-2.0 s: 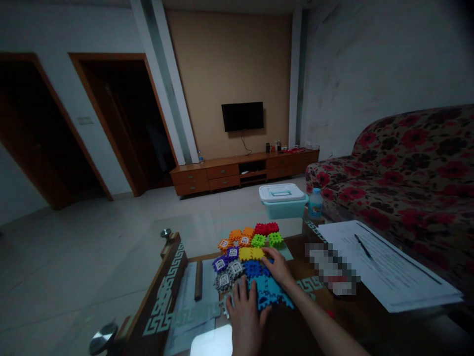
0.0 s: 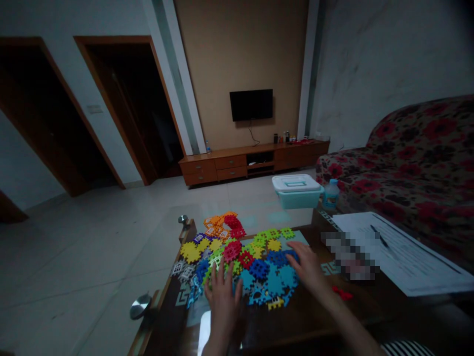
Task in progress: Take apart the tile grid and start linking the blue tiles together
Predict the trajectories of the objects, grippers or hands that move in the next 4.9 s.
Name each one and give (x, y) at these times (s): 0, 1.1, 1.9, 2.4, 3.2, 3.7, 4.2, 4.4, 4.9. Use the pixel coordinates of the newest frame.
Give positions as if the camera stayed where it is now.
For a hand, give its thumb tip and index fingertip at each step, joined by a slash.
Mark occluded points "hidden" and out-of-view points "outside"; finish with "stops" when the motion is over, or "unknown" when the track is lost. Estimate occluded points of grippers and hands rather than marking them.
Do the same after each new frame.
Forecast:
pile of colorful interlocking tiles: (236, 261) (220, 255) (219, 264) (212, 254) (214, 265) (208, 261) (212, 270) (211, 273) (217, 265)
left hand: (233, 281)/(232, 265) (209, 285)/(202, 275) (213, 289)/(210, 273) unknown
right hand: (290, 255)/(287, 248) (259, 236)/(259, 230) (228, 225)/(229, 214) (215, 240)/(205, 234) (205, 225)/(208, 224) (191, 233)/(194, 228) (192, 242)/(194, 237) (199, 263)/(200, 255) (293, 286)/(293, 264)

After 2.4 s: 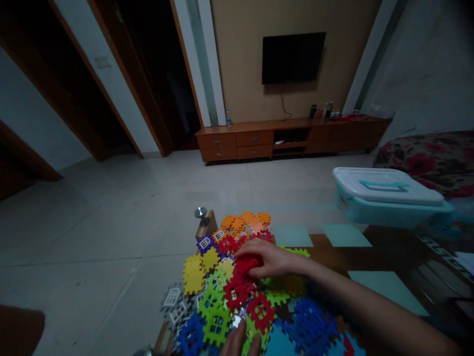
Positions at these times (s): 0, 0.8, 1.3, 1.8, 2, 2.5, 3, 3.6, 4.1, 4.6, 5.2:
pile of colorful interlocking tiles: (244, 292) (238, 319) (228, 304) (237, 349) outside outside (246, 328) (238, 314) (236, 308) (232, 322) (231, 313)
right hand: (251, 272)/(234, 258) (233, 241)/(236, 235) (210, 248)/(214, 238) (214, 279)/(216, 263) (230, 338)/(228, 309) outside outside/(314, 323) (315, 290)/(307, 275) (288, 289)/(283, 268) outside/(291, 331) outside/(280, 330)

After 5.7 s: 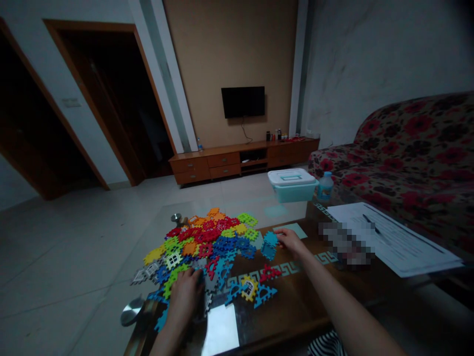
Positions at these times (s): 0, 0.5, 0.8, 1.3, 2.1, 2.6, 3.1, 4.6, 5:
light blue square tile: (270, 239) (257, 243) (271, 239) (284, 242) (283, 252) (285, 260) (285, 257) (291, 251) (291, 251)
light blue square tile: (268, 252) (268, 252) (268, 252) (264, 260) (268, 252) (273, 252) (274, 255) (280, 252) (280, 252)
left hand: (198, 284)/(202, 274) (188, 272)/(193, 266) (218, 261)/(223, 255) (233, 271)/(243, 259) (260, 266)/(266, 255) (264, 268)/(272, 250) (265, 270)/(273, 247) (284, 312)/(283, 291) (257, 301)/(266, 295)
right hand: (277, 237)/(273, 234) (259, 242)/(256, 236) (277, 240)/(273, 234) (255, 270)/(257, 257) (288, 264)/(278, 247) (286, 260)/(281, 247) (290, 267)/(282, 256) (242, 275)/(238, 265) (244, 266)/(241, 266)

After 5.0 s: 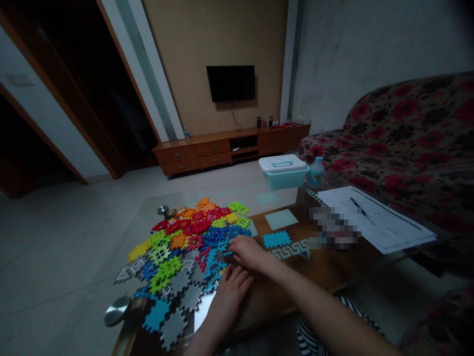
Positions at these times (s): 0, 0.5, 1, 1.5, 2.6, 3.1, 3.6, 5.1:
light blue square tile: (228, 251) (297, 232) (294, 233) (293, 235) (291, 235) (291, 235) (291, 235) (298, 231)
light blue square tile: hidden hidden hidden hidden (220, 249) (225, 244) (299, 246) (300, 242)
left hand: (248, 290)/(258, 282) (279, 263)/(283, 246) (281, 261)/(281, 245) (286, 265)/(284, 245) (210, 260)/(206, 255) (217, 259)/(210, 250) (218, 254)/(214, 248) (281, 247)/(280, 241)
right hand: (235, 256)/(232, 257) (302, 243)/(289, 229) (297, 244)/(284, 228) (295, 242)/(284, 229) (221, 258)/(225, 242) (229, 243)/(227, 240) (297, 242)/(292, 236) (300, 249)/(302, 234)

